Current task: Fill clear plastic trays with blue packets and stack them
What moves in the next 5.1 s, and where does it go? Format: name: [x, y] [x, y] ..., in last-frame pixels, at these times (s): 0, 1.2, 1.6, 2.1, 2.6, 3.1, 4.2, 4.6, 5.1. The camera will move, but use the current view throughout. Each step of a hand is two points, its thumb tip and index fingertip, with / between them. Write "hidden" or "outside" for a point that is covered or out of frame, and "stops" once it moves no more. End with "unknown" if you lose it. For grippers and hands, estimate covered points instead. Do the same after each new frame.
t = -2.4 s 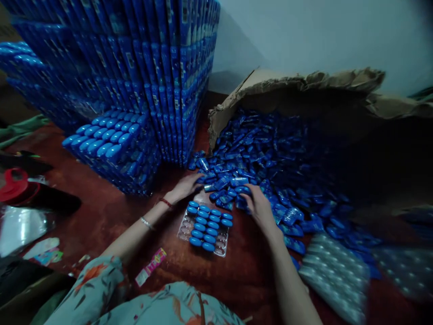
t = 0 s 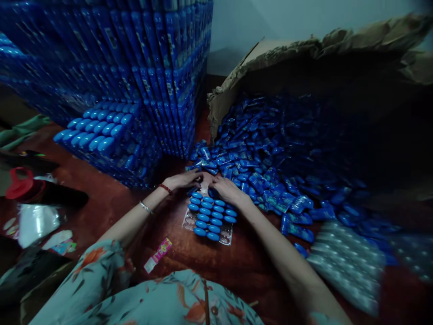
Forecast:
blue packet: [198, 179] [193, 208] [193, 207] [194, 203] [194, 203] [194, 203] hidden hidden hidden
blue packet: [213, 191] [226, 225] [225, 219] [220, 230] [220, 230] [220, 230] hidden hidden hidden
blue packet: hidden [188, 172] [188, 172] [188, 170] [182, 185] [176, 203] [186, 217] stops
blue packet: hidden hidden hidden hidden [237, 203] [241, 207] [223, 248] stops
left hand: [202, 186]/[202, 183] [186, 216]/[194, 210] [187, 218]/[195, 214] [188, 181]/[191, 174] [185, 188]/[178, 185] [179, 205]/[177, 203] [180, 217]/[182, 222] [180, 219]/[188, 220] [179, 221]/[185, 223]
right hand: [216, 189]/[210, 188] [233, 232]/[221, 225] [236, 229]/[223, 219] [241, 194]/[240, 188] [241, 208]/[240, 202] [246, 212]/[243, 208] [231, 259]/[217, 248] [232, 256]/[215, 245] [232, 257]/[218, 244]

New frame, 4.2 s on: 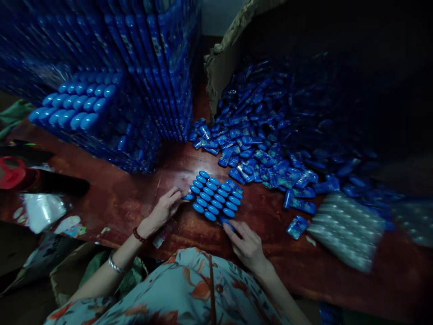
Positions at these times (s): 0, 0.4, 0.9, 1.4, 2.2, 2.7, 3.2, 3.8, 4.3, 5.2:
blue packet: [189, 197] [192, 193] [191, 195] [196, 200] [195, 201] [197, 193] [194, 203] stops
blue packet: [227, 223] [224, 220] [227, 220] [231, 221] [230, 221] [235, 209] stops
blue packet: hidden hidden hidden hidden hidden hidden hidden hidden [225, 152] [174, 220]
blue packet: hidden hidden hidden hidden hidden hidden hidden hidden [249, 179] [244, 236]
left hand: [182, 198]/[184, 202] [183, 199]/[191, 199] [182, 201]/[188, 203] [182, 204]/[193, 207] [185, 206]/[193, 209] [188, 209]/[198, 209] [187, 216]/[195, 217] [201, 190]/[200, 190] [223, 160]/[225, 149] [172, 219]/[173, 213]
right hand: [235, 232]/[221, 224] [236, 230]/[219, 221] [235, 230]/[222, 220] [247, 233]/[231, 220] [242, 232]/[221, 220] [240, 224]/[227, 217] [238, 222]/[228, 215] [254, 190]/[249, 186] [245, 179]/[249, 172] [249, 240]/[247, 233]

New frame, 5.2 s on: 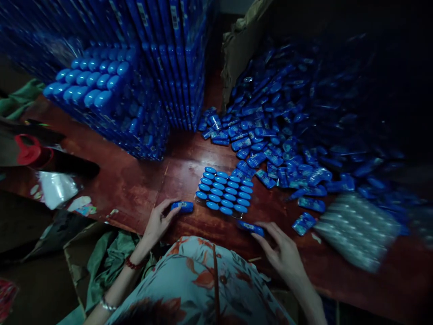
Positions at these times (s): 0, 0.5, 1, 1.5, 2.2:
blue packet: [182, 208] [189, 207] [192, 204] [194, 200] [201, 192]
blue packet: [252, 228] [241, 218] [237, 217] [235, 215] [238, 208]
left hand: [180, 206]/[180, 200] [185, 211]/[188, 200] [188, 208]/[193, 196] [188, 204]/[197, 194] [194, 204]/[201, 206]
right hand: [257, 232]/[254, 226] [250, 227]/[234, 216] [249, 228]/[234, 217] [244, 223]/[232, 210] [242, 222]/[233, 210]

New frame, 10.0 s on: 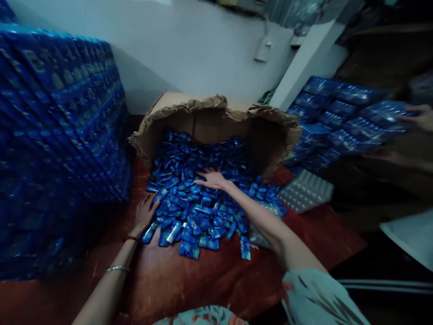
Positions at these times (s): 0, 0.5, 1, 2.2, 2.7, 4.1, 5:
clear plastic tray: hidden hidden hidden hidden [263, 219] [131, 273] [147, 288]
stack of empty clear trays: [260, 235] [260, 235] [274, 223] [270, 226] [269, 232] stops
left hand: [159, 200]/[156, 193] [154, 251]/[145, 230] [184, 251]/[168, 225] [177, 259]/[177, 241] [165, 255]/[163, 234] [112, 281]/[99, 269] [147, 301]/[148, 274]
right hand: [195, 181]/[196, 172] [242, 227]/[240, 217] [266, 234]/[264, 234] [262, 238]/[260, 241] [273, 250]/[265, 246] [273, 243]/[275, 245] [180, 235]/[172, 228]

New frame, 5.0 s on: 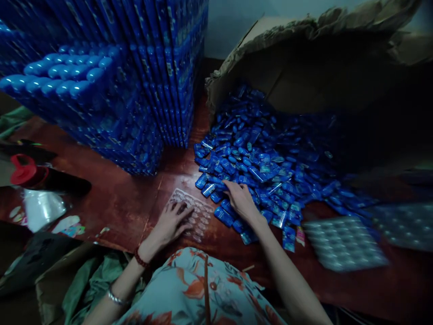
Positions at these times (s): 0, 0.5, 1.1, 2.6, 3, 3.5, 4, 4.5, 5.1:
clear plastic tray: [191, 215] [202, 227] [205, 226] [207, 228] [207, 225] [205, 223] [205, 223] [201, 220] [201, 220]
blue packet: [220, 187] [208, 209] [203, 199] stops
blue packet: hidden hidden [224, 198] hidden [203, 201] [208, 203] [214, 204] stops
blue packet: hidden hidden hidden hidden hidden hidden [202, 187] [211, 177] [195, 205]
blue packet: hidden hidden hidden hidden hidden hidden hidden [213, 191] [222, 219]
left hand: [190, 222]/[194, 206] [208, 237]/[207, 216] [211, 235]/[209, 214] [208, 233]/[210, 218] [209, 229]/[209, 213] [209, 227]/[208, 214] [195, 204]/[199, 200] [208, 185]/[213, 183] [193, 210]/[198, 205]
right hand: [228, 191]/[221, 183] [218, 214]/[211, 208] [226, 201]/[217, 194] [196, 201]/[194, 200] [203, 200]/[198, 198] [204, 206]/[194, 196] [216, 186]/[207, 185] [217, 197]/[211, 190] [225, 222]/[225, 215]

